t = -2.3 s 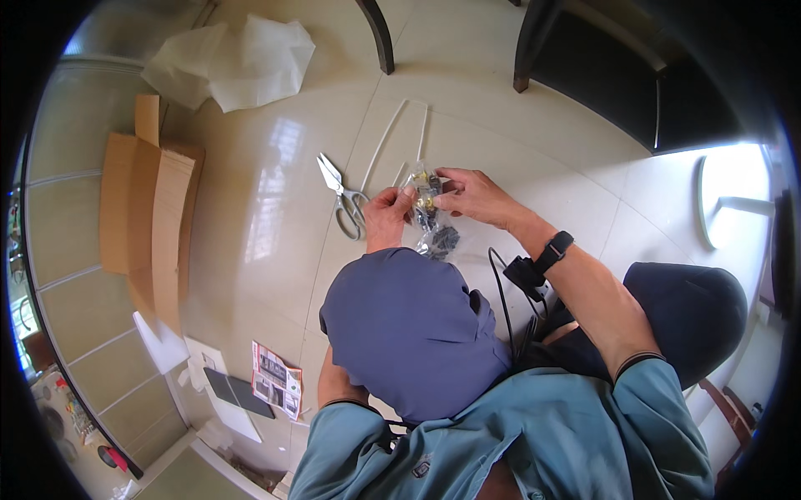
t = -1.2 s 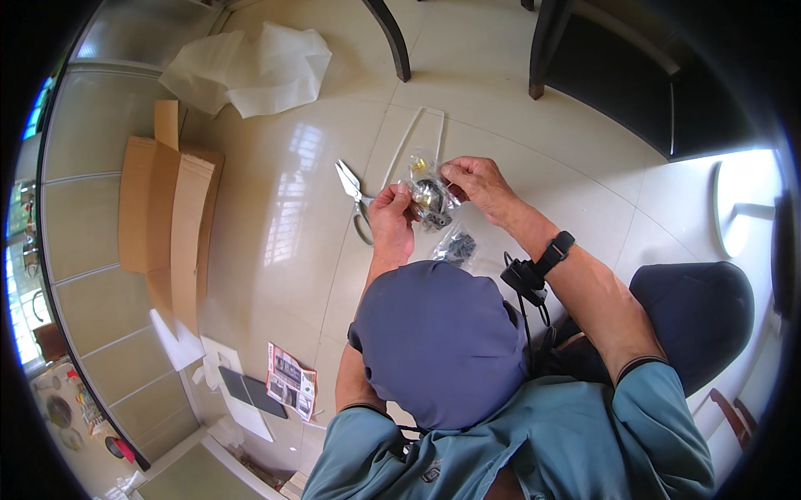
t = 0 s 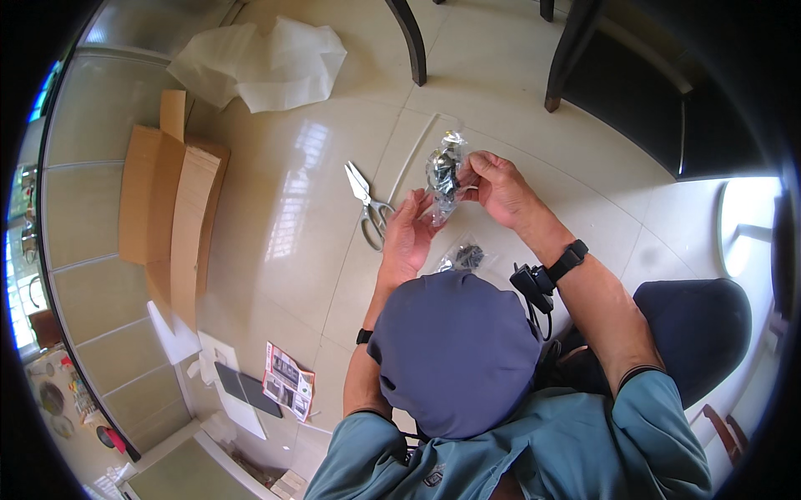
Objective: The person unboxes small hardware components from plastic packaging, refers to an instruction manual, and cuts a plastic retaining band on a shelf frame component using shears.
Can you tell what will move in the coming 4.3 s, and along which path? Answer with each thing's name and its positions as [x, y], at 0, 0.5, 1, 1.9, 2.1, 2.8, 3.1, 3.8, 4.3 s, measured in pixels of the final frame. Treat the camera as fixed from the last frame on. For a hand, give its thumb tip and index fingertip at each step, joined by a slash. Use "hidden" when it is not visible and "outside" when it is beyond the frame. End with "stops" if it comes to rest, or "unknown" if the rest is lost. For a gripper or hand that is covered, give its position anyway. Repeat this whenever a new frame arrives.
clear bag of mixed metal and brass hardware: [446, 174] [430, 170] [439, 188] [429, 189] [428, 187] [417, 196] [430, 188] [416, 185] [409, 181]
left hand: [407, 193]/[422, 196] [418, 198]/[414, 173] [411, 197]/[417, 168] [406, 183]/[399, 175] [388, 180]/[384, 178] [366, 174]/[369, 175] [388, 175]/[389, 162] [403, 184]/[393, 167] [392, 185]/[383, 169]
right hand: [471, 156]/[466, 170] [470, 166]/[463, 174] [453, 167]/[451, 160] [446, 174]/[443, 157] [444, 167]/[440, 153] [438, 158]/[430, 162] [442, 152]/[445, 167] [447, 160]/[441, 161] [455, 149]/[449, 149]

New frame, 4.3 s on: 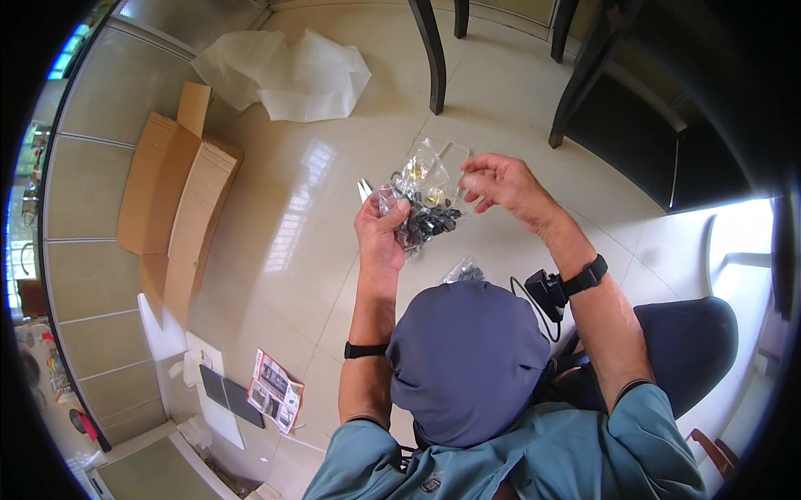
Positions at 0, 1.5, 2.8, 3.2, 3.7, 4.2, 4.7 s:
clear bag of mixed metal and brass hardware: [423, 200] [419, 169] [435, 205] [436, 203] [435, 198] [431, 207] [441, 171]
left hand: [407, 202]/[399, 186] [412, 196]/[400, 167] [408, 192]/[408, 193] [402, 189]/[407, 193] [420, 193]/[407, 174] [406, 193]/[397, 176] [427, 202]/[427, 173]
right hand: [470, 172]/[463, 173] [441, 196]/[438, 207] [463, 180]/[460, 182] [464, 182]/[464, 188] [453, 191]/[454, 197] [458, 180]/[457, 171] [443, 199]/[451, 169]

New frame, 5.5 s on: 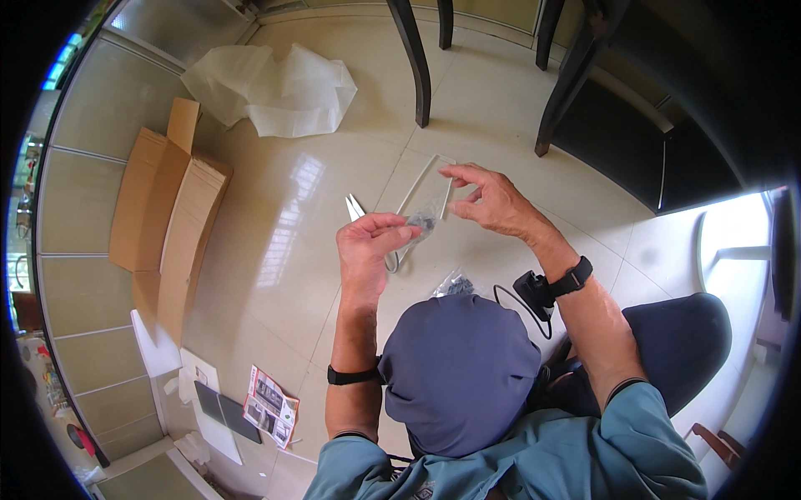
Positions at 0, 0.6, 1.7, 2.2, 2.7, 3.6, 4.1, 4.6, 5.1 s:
clear bag of mixed metal and brass hardware: [424, 221] [420, 239] [321, 306] [328, 311] [333, 317] [339, 260] [367, 259] stops
gray-handled shears: [357, 210] [357, 210] [352, 235] [357, 226] [338, 260] [386, 247] [367, 263] [365, 267] [365, 269]
white plastic retaining band: [434, 165] [434, 165] [434, 165] [376, 162] [297, 233] [212, 329] stops
left hand: [405, 229]/[403, 221] [392, 246]/[392, 243] [308, 291]/[306, 286] [311, 295]/[309, 291] [317, 302]/[317, 300] [326, 265]/[328, 261] [349, 268]/[353, 264] stops
right hand: [459, 192]/[451, 161] [441, 230]/[440, 227] [374, 253]/[375, 244] [389, 250]/[387, 223] [366, 271]/[359, 259] [444, 255]/[420, 224] [417, 269]/[400, 243] [417, 272]/[402, 251] [419, 274]/[403, 254]

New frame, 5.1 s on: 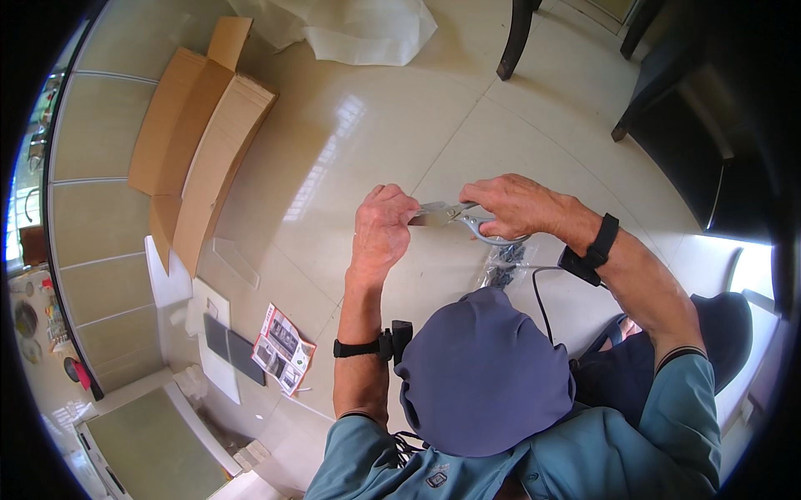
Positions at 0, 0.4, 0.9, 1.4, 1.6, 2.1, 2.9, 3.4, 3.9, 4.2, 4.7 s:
clear bag of mixed metal and brass hardware: [431, 209] [428, 203] [427, 208] [430, 204] [429, 206] [436, 206] [438, 216] [424, 217] [428, 206] [446, 146] [406, 190]
gray-handled shears: [456, 214] [460, 207] [453, 211] [450, 208] [449, 208] [448, 209] [451, 216] [440, 215] [448, 200] [475, 154] [487, 209]
left hand: [406, 212]/[413, 208] [403, 211]/[409, 207] [404, 212]/[410, 209] [410, 207]/[416, 203] [412, 207]/[417, 204] [419, 206]/[425, 205] [427, 210]/[433, 207] [412, 204]/[418, 202] [412, 185]/[414, 182] [418, 138]/[421, 135] [404, 224]/[405, 223]
right hand: [485, 231]/[471, 206] [490, 223]/[475, 191] [485, 227]/[470, 202] [480, 226]/[468, 191] [480, 227]/[468, 196] [478, 220]/[468, 195] [475, 225]/[465, 201] [467, 226]/[461, 206] [474, 216]/[464, 187] [497, 178]/[490, 139] [495, 219]/[502, 229]

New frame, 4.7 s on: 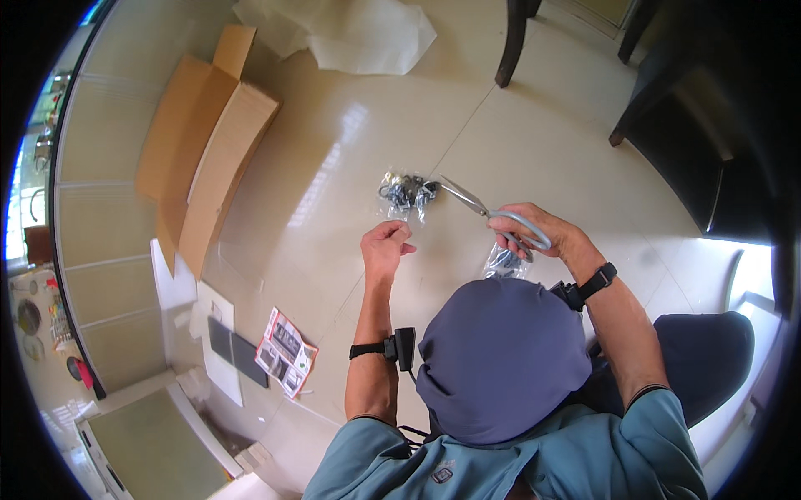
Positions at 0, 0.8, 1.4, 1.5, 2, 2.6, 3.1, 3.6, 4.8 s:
clear bag of mixed metal and brass hardware: [407, 194] [410, 194] [409, 195] [408, 196] [406, 195] [408, 200] [408, 203] [409, 204] [401, 236]
gray-handled shears: [486, 212] [423, 237] [417, 233] [417, 235] [416, 232] [414, 235] [416, 235] [444, 222] [493, 164]
left hand: [405, 227]/[406, 226] [402, 232]/[392, 231] [402, 229]/[397, 226] [402, 229]/[398, 225] [398, 219]/[402, 224] [402, 228]/[405, 231] [407, 229]/[409, 233] [389, 216]/[391, 221] [391, 247]/[396, 245]
right hand: [493, 222]/[501, 232] [429, 249]/[444, 254] [418, 243]/[434, 247] [419, 246]/[434, 249] [418, 246]/[432, 248] [415, 249]/[431, 248] [418, 242]/[433, 245] [459, 227]/[465, 231] [422, 257]/[419, 248]

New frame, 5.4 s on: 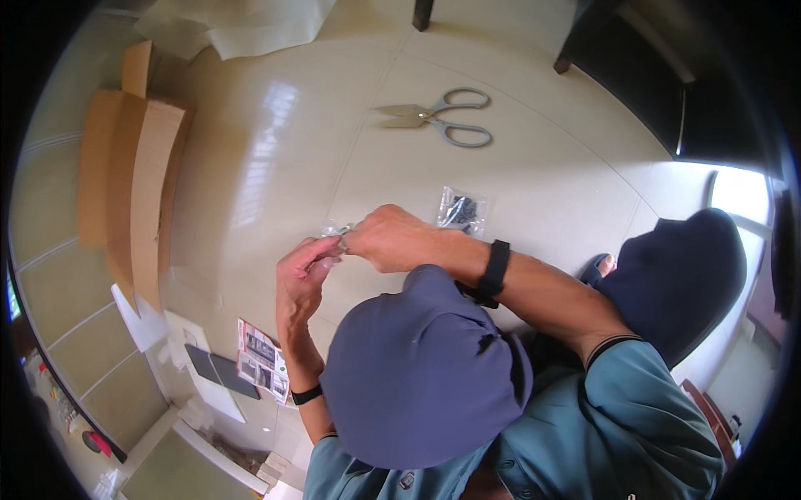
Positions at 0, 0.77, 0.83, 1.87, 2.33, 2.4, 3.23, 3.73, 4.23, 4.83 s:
clear bag of mixed metal and brass hardware: [340, 236] [365, 234] [367, 230] [354, 201] [360, 209] [357, 213] [362, 212] [355, 214] [355, 191] [372, 189]
left hand: [325, 259]/[335, 236] [359, 232]/[358, 224] [362, 224]/[361, 221] [320, 182]/[322, 182] [319, 187]/[324, 187] [327, 181]/[332, 180] [311, 189]/[315, 183] [303, 186]/[309, 185] [283, 183]/[288, 173] [365, 192]/[349, 178]
right hand: [370, 251]/[364, 249] [370, 235]/[380, 233] [370, 231]/[379, 229] [355, 225]/[363, 228] [358, 243]/[366, 245] [365, 238]/[374, 240] [368, 254]/[370, 255] [367, 254]/[369, 256] [392, 213]/[396, 211] [405, 192]/[406, 195]

